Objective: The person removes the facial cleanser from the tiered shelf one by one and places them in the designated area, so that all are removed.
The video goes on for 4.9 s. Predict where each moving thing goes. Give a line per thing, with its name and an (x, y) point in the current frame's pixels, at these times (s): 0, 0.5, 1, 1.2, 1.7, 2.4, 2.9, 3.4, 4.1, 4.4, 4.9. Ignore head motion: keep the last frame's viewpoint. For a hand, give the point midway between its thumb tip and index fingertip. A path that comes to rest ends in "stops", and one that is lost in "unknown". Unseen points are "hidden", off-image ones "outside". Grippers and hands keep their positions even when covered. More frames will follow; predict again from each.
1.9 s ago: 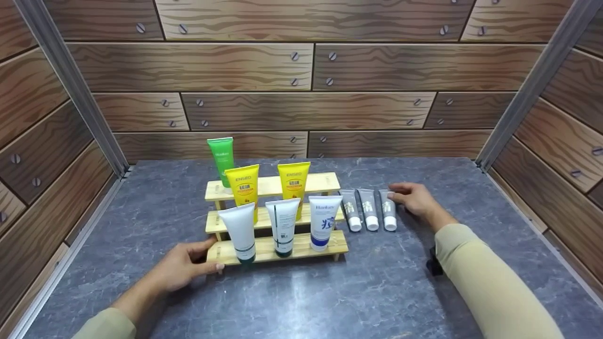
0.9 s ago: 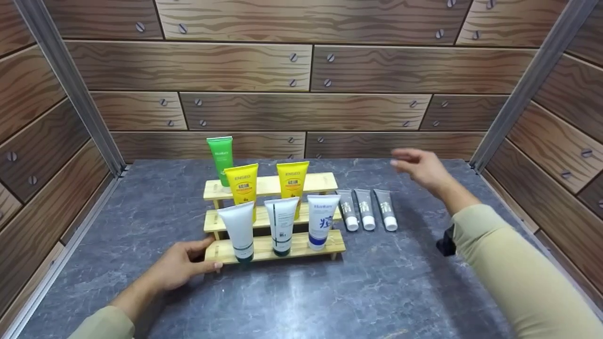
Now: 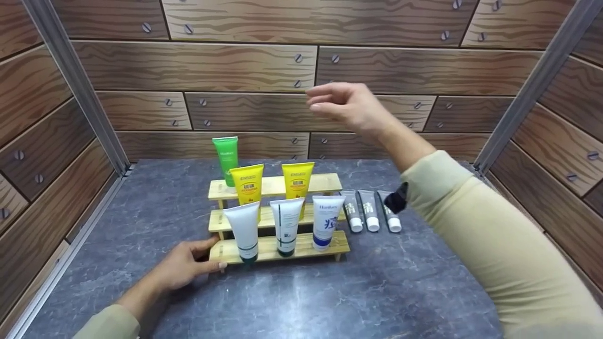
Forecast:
green tube with white cap: (228, 159) (228, 159) (228, 159) (228, 159) (228, 161) (232, 160) (239, 148) (270, 125) (327, 110) (346, 113) (369, 124)
right hand: (318, 109) (264, 123) (238, 142) (233, 149) (232, 159) (241, 156) (251, 140) (281, 117) (338, 99) (359, 99) (382, 110)

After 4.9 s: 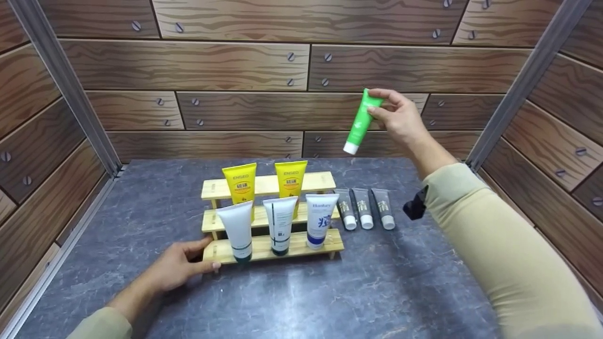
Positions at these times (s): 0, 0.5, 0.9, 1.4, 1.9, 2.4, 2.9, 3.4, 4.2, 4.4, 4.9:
green tube with white cap: (362, 122) (382, 145) (394, 162) (405, 177) (410, 189) (412, 200) (407, 204) (405, 207) stops
right hand: (375, 108) (391, 132) (402, 147) (410, 161) (414, 173) (413, 184) (409, 188) (406, 192) stops

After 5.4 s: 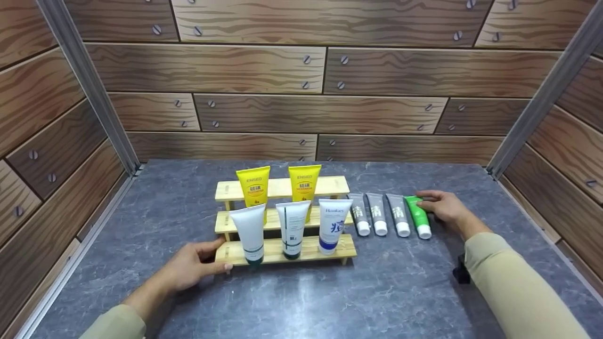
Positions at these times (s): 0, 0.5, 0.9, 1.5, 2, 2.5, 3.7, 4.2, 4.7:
right hand: (421, 202) (428, 203) (429, 206) (427, 209) (432, 188) (397, 161) (319, 180) (316, 184) (311, 187)

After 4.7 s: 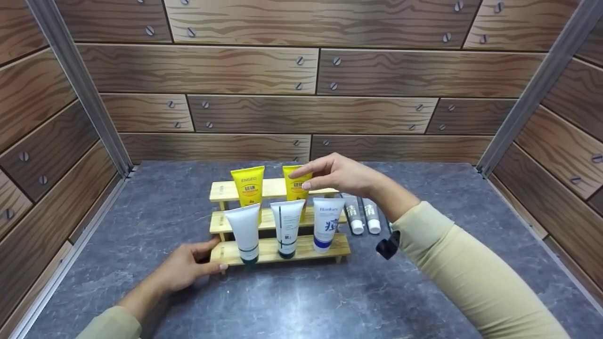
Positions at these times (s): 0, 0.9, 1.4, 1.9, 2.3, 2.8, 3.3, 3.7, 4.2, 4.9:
yellow tube with orange stripe: (298, 191) (299, 190) (314, 181) (350, 164) (379, 164) (412, 167) (437, 177) (445, 192) (450, 204) (444, 214)
right hand: (305, 186) (308, 181) (325, 169) (360, 154) (388, 151) (424, 148) (445, 160) (449, 173) (454, 185) (449, 196)

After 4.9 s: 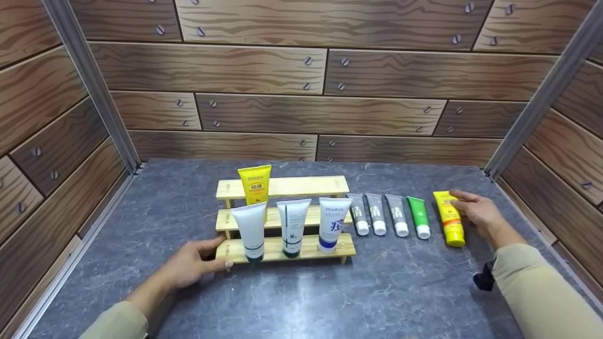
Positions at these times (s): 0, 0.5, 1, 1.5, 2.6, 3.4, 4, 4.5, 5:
right hand: (456, 199) (453, 203) (452, 203) (450, 204) (458, 203) (415, 160) (317, 157) (274, 168) (260, 186)

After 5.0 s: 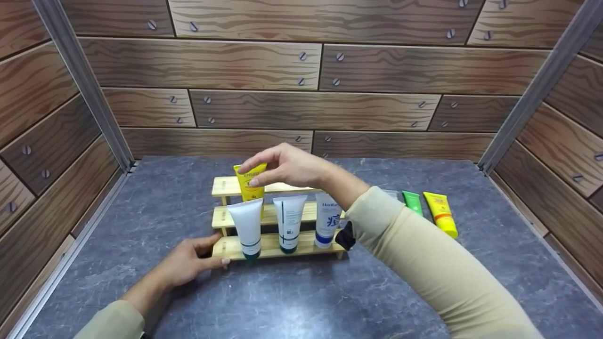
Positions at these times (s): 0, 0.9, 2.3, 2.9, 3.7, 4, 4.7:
yellow tube with orange stripe: (253, 188) (254, 189) (359, 122) (399, 160) (397, 216) (392, 230) (377, 258)
right hand: (256, 183) (261, 182) (374, 97) (411, 131) (404, 187) (396, 201) (379, 228)

